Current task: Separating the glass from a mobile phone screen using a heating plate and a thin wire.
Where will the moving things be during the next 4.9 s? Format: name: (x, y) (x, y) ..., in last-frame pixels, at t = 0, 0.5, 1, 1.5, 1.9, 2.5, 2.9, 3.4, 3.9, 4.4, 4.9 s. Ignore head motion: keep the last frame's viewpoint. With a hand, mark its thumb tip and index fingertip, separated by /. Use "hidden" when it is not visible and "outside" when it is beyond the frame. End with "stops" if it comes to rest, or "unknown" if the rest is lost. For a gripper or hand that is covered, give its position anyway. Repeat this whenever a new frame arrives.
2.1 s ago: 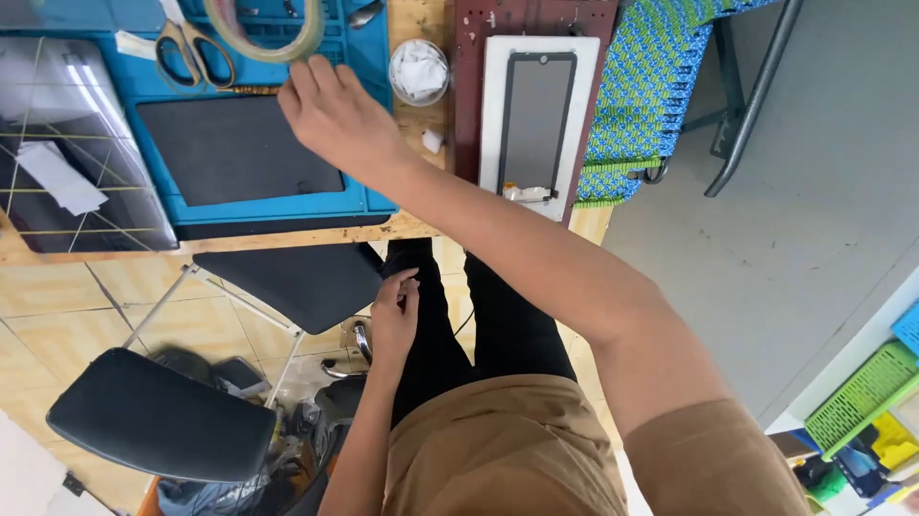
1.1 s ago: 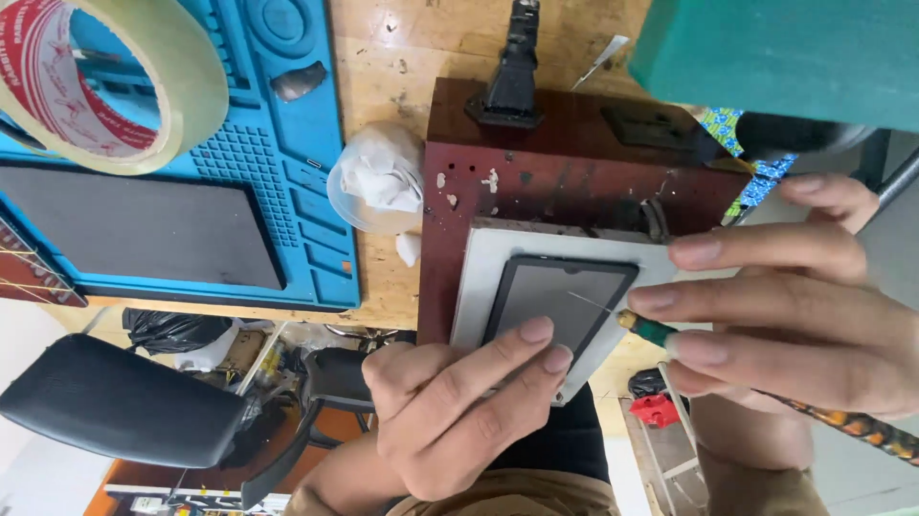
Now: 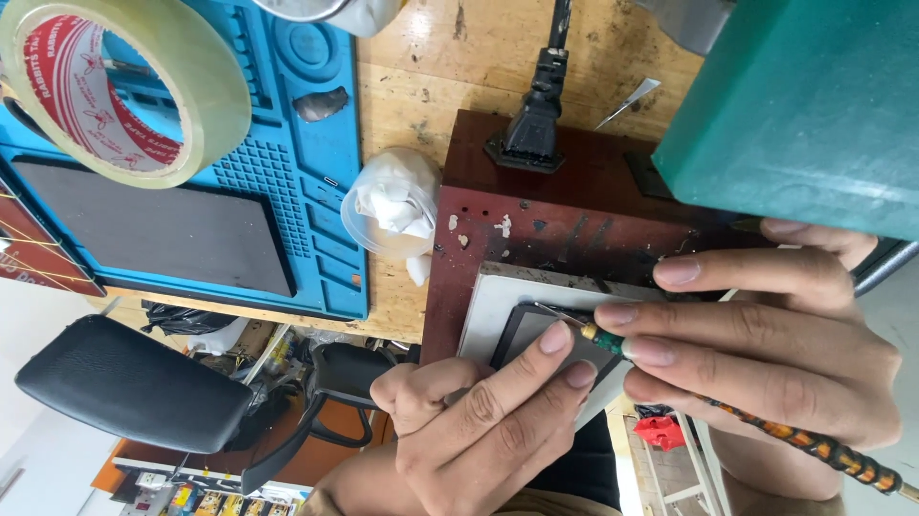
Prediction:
craft knife with orange-black patterned handle: (725, 407) (730, 429) (743, 429) (748, 434) (742, 434) (750, 432) (748, 424) (744, 421) (743, 422) (744, 419) (751, 419)
left hand: (578, 380)/(578, 373) (573, 387)/(577, 377) (570, 385)/(575, 379) (574, 394)/(584, 386) (580, 391)/(579, 387) (573, 405)/(582, 385) (570, 401)/(579, 381) (574, 393)/(573, 379) (568, 391)/(572, 378) stops
right hand: (627, 377)/(633, 341) (623, 383)/(629, 356) (625, 373)/(631, 354) (640, 377)/(648, 356) (630, 378)/(638, 355) (638, 375)/(646, 353) (639, 372)/(641, 347) (620, 365)/(628, 348) (625, 366)/(631, 350) (618, 369)/(628, 350) (634, 369)/(636, 344)

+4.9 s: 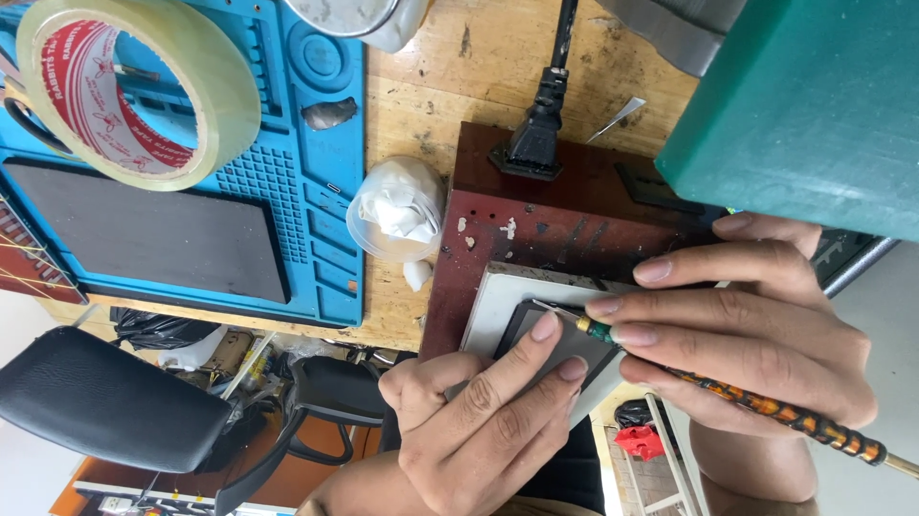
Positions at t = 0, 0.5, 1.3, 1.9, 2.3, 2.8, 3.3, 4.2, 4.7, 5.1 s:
craft knife with orange-black patterned handle: (727, 391) (748, 401) (745, 492) (715, 454) (723, 449) (733, 453) (735, 455) (757, 456) (763, 460) (767, 462)
left hand: (566, 381)/(574, 366) (568, 384)/(577, 375) (694, 449)/(668, 452) (702, 444)/(720, 429) (716, 423)/(715, 426) (708, 424)/(719, 426) (700, 428)/(714, 425) (702, 427)/(718, 416) (705, 430)/(710, 419) (707, 431)/(710, 423)
right hand: (625, 358)/(627, 335) (670, 387)/(671, 355) outside/(726, 505) (695, 427)/(691, 396) (707, 420)/(690, 387) (717, 430)/(692, 384) (723, 432)/(693, 386) (714, 415)/(702, 379) (721, 413)/(705, 382) (725, 414)/(709, 382)

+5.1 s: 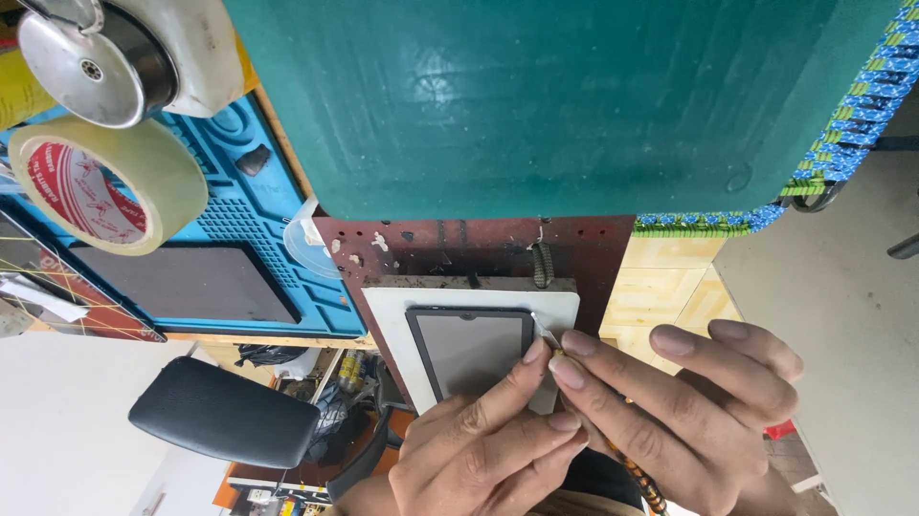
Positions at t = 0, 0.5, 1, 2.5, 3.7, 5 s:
craft knife with orange-black patterned handle: (619, 454) (626, 457) (629, 455) (647, 451) (664, 443) (682, 425)
right hand: (578, 402)/(562, 368) (579, 393)/(559, 369) (574, 383)/(561, 368) (589, 392)/(564, 365) (577, 345)/(557, 360) (588, 353)/(549, 346)

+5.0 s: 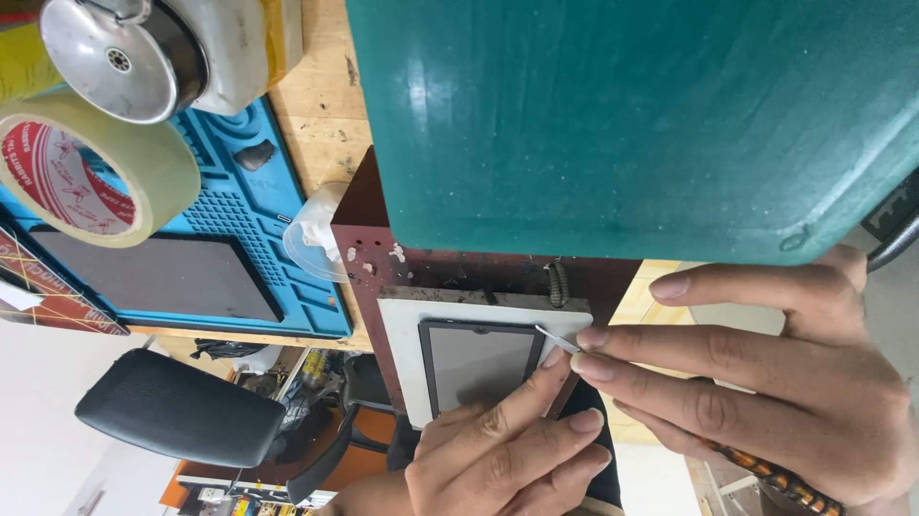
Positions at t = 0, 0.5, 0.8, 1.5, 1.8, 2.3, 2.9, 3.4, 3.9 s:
left hand: (600, 439)/(580, 414) (597, 435)/(582, 407) (596, 430)/(582, 407) (594, 433)/(575, 413) (591, 438)/(570, 413) (592, 442)/(572, 420) outside/(588, 463) outside/(581, 478) (588, 421)/(583, 412)
right hand: (624, 374)/(587, 366) (631, 386)/(583, 364) (646, 415)/(588, 354) (631, 388)/(590, 351) (619, 385)/(573, 355) (657, 436)/(579, 357) (697, 439)/(592, 355) (669, 435)/(578, 357) (660, 430)/(580, 360)

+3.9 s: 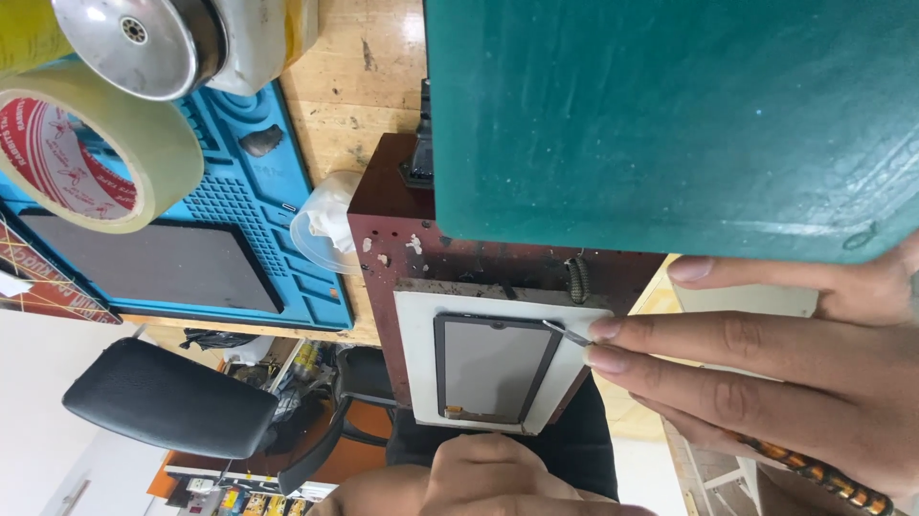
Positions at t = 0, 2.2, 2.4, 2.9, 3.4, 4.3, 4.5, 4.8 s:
craft knife with orange-black patterned handle: (752, 441) (686, 442) (675, 439) (788, 461) (793, 427) (758, 440) (737, 443) (719, 456)
left hand: (609, 417)/(606, 408) outside outside (525, 436)/(488, 395) (526, 332)/(517, 277) (411, 324)/(349, 292) (476, 328)/(382, 267) (486, 348)/(360, 302)
right hand: (697, 427)/(620, 355) (578, 384)/(550, 353) (582, 391)/(548, 353) (700, 424)/(643, 379) (742, 398)/(711, 368) (710, 416)/(680, 391) (675, 424)/(657, 388) (621, 409)/(607, 392)

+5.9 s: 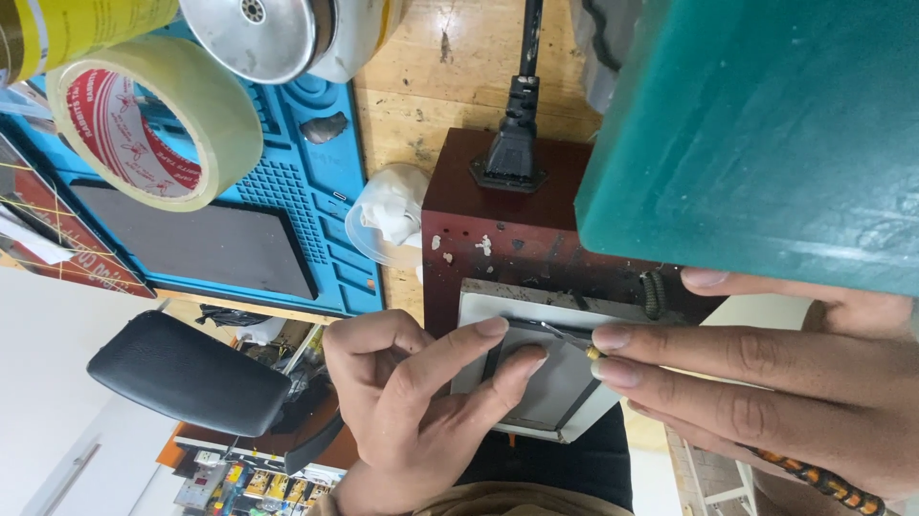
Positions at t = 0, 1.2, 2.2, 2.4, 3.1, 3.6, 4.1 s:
craft knife with orange-black patterned handle: (758, 453) (747, 444) (216, 182) (232, 190) (286, 220) stops
left hand: (531, 359)/(484, 320) (529, 360)/(477, 322) outside/(141, 483) outside/(192, 459) unknown
right hand: (686, 410)/(666, 374) (710, 449)/(667, 402) outside outside outside outside unknown

